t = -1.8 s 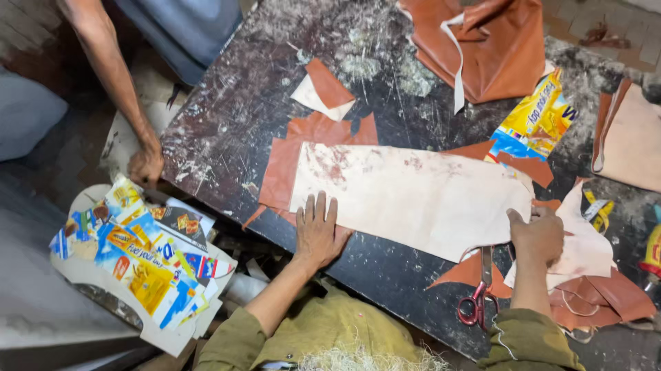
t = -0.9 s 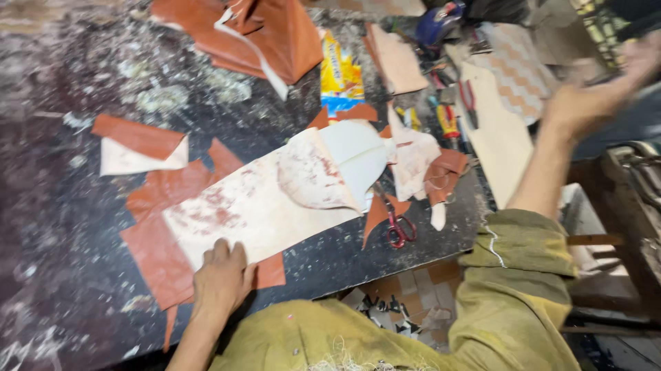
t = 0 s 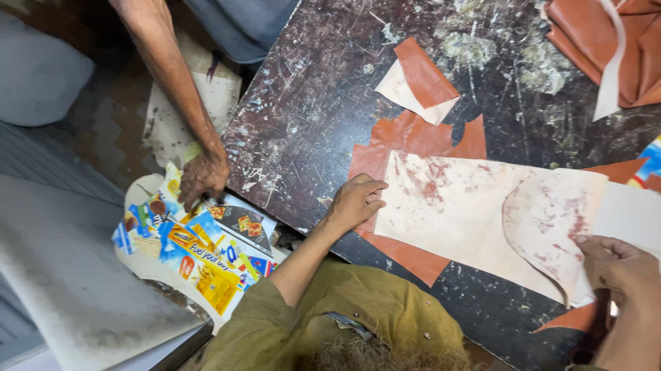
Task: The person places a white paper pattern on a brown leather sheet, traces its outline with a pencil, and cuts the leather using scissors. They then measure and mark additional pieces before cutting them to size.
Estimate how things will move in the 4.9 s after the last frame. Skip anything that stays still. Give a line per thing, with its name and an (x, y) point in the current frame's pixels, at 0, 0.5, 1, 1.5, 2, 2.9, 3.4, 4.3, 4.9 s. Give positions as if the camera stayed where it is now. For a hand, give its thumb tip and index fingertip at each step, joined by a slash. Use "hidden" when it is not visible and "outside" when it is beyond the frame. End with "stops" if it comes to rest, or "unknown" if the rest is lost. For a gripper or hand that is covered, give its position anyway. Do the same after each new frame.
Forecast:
long pale leather panel with rounded end: (485, 214) (488, 218) (496, 217) (499, 212) (501, 218) (501, 209) (499, 213) (497, 207) (495, 208)
rectangular brown leather piece: (369, 170) (367, 168) (371, 170) (373, 170) (371, 171) (374, 187) stops
left hand: (383, 206)/(386, 186) (380, 206)/(383, 178) (390, 210)/(388, 177) (393, 210)/(388, 175) (390, 211)/(386, 176) (352, 193)/(346, 184) (374, 217)/(374, 210) (471, 266)/(483, 233) (468, 262)/(481, 229)
right hand: (578, 236)/(581, 239) (578, 237)/(582, 241) (598, 238)/(604, 241) (599, 240)/(606, 239) (580, 237)/(587, 241) (597, 237)/(606, 241) (599, 242)/(605, 243) (603, 237)/(608, 243) (607, 237)/(609, 243)

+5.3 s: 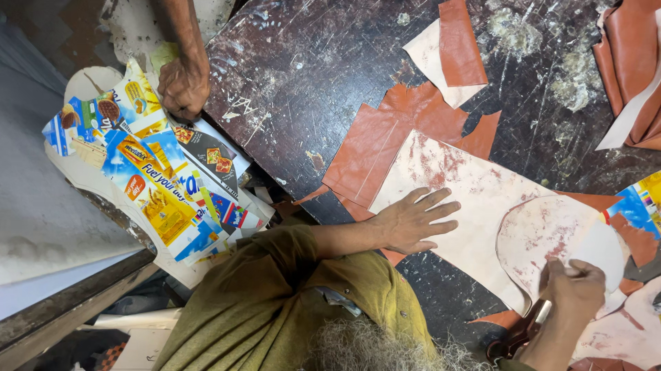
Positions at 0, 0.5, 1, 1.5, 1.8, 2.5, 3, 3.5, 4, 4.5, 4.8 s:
long pale leather panel with rounded end: (480, 209) (480, 203) (478, 200) (478, 200) (481, 198) (464, 208) (479, 212) (481, 207) (481, 209) (484, 213) (494, 205)
small piece of pale chalk: (571, 272) (416, 200) (372, 209) (373, 208) (382, 203) (401, 194) (415, 187) (390, 180) (390, 180) (406, 150) (424, 120)
left hand: (430, 247)/(454, 223) (431, 243)/(427, 238) (437, 246)/(457, 225) (442, 247)/(459, 210) (435, 249)/(449, 228) (421, 246)/(439, 220) (408, 263)/(423, 227) (412, 256)/(418, 225) (414, 253)/(423, 228) (414, 257)/(424, 231) (413, 254)/(428, 223)
right hand: (558, 261)/(574, 263) (417, 207)/(411, 198) (389, 207)/(371, 200) (385, 208)/(370, 201) (401, 177)/(387, 172) (440, 181)/(448, 175) (418, 190)/(423, 179) (392, 183)/(394, 176) (395, 185)/(393, 179) (410, 157)/(414, 152) (412, 115)/(411, 113)

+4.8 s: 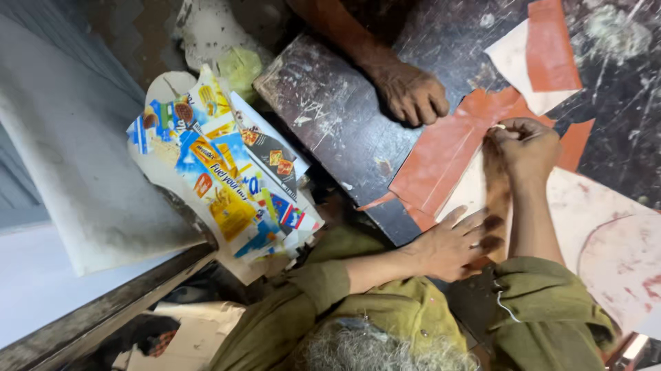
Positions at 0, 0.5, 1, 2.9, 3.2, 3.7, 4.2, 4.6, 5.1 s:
long pale leather panel with rounded end: (573, 222) (553, 230) (563, 235) stops
red-handled scissors: outside outside outside (567, 370) outside (534, 361) (523, 340) stops
small piece of pale chalk: (499, 127) (583, 275) outside hidden outside stops
left hand: (476, 269)/(494, 237) (463, 269)/(489, 238) (525, 370)/(541, 367) outside (454, 283)/(452, 276) (384, 173)/(387, 166) (421, 176)/(413, 176) (421, 177)/(410, 174) (396, 167)/(386, 154)
right hand: (483, 122)/(482, 119) (584, 278)/(591, 274) outside (526, 346)/(532, 347) (529, 364)/(524, 363) (495, 344)/(497, 341) (485, 329)/(482, 330) stops

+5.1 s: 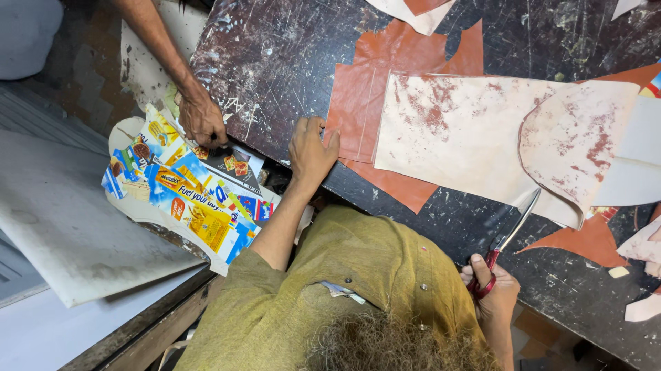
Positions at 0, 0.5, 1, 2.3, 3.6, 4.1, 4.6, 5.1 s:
red-handled scissors: (497, 250) (496, 253) (459, 257) (352, 184) (349, 167) (346, 154) (345, 132) (357, 134)
left hand: (336, 132)/(322, 124) (337, 126)/(332, 119) (350, 132)/(353, 118) (346, 146)/(349, 118) stops
right hand: (477, 256)/(473, 260) (479, 257)/(476, 259) (453, 270)/(452, 271) (373, 214)/(369, 227) (371, 189)/(370, 208) (374, 165)/(372, 187) (377, 149)/(377, 174) (373, 146)/(376, 169)

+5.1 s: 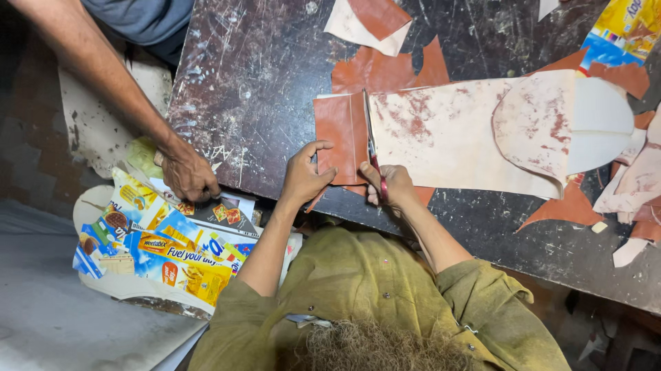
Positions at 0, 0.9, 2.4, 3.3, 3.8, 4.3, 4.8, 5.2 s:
red-handled scissors: (374, 160) (575, 228) (596, 212) stops
left hand: (335, 169)/(331, 144) (313, 145)/(303, 135) (361, 165)/(352, 157) (354, 157)/(348, 149) (353, 162)/(350, 152) (373, 174)/(372, 156) (373, 177)/(371, 158) (373, 172)/(372, 160)
right hand: (362, 164)/(368, 185) (534, 226)/(538, 255) (396, 164)/(397, 159) (383, 147)/(380, 143) (358, 137)/(353, 138) (376, 141)/(370, 138) (379, 148)/(367, 139) (377, 150)/(367, 140)

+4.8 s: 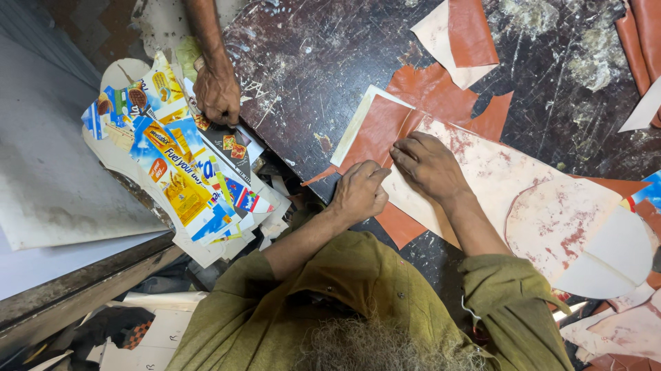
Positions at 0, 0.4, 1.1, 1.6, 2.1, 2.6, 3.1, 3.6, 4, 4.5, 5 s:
rectangular brown leather piece: (376, 132) (379, 132) (381, 138) (379, 142) (380, 142) (379, 142) (380, 144) (381, 144) (394, 136) (397, 164) (380, 140)
left hand: (379, 188)/(387, 170) (382, 183)/(387, 172) (364, 152)/(353, 139) (372, 139)/(372, 136) (369, 138)/(369, 128) (362, 148)/(382, 122) (379, 137)/(390, 102) (374, 142)/(386, 105) (391, 146)/(397, 137) (411, 150)/(425, 145) (363, 141)/(364, 110)
right hand: (399, 165)/(394, 151) (397, 166)/(393, 152) (383, 188)/(388, 154) (380, 186)/(385, 153) (380, 182)/(384, 151) (366, 181)/(382, 149) (366, 182)/(383, 146) (367, 181)/(384, 150) (374, 180)/(386, 154) (382, 178)/(390, 168) (375, 181)/(390, 154)

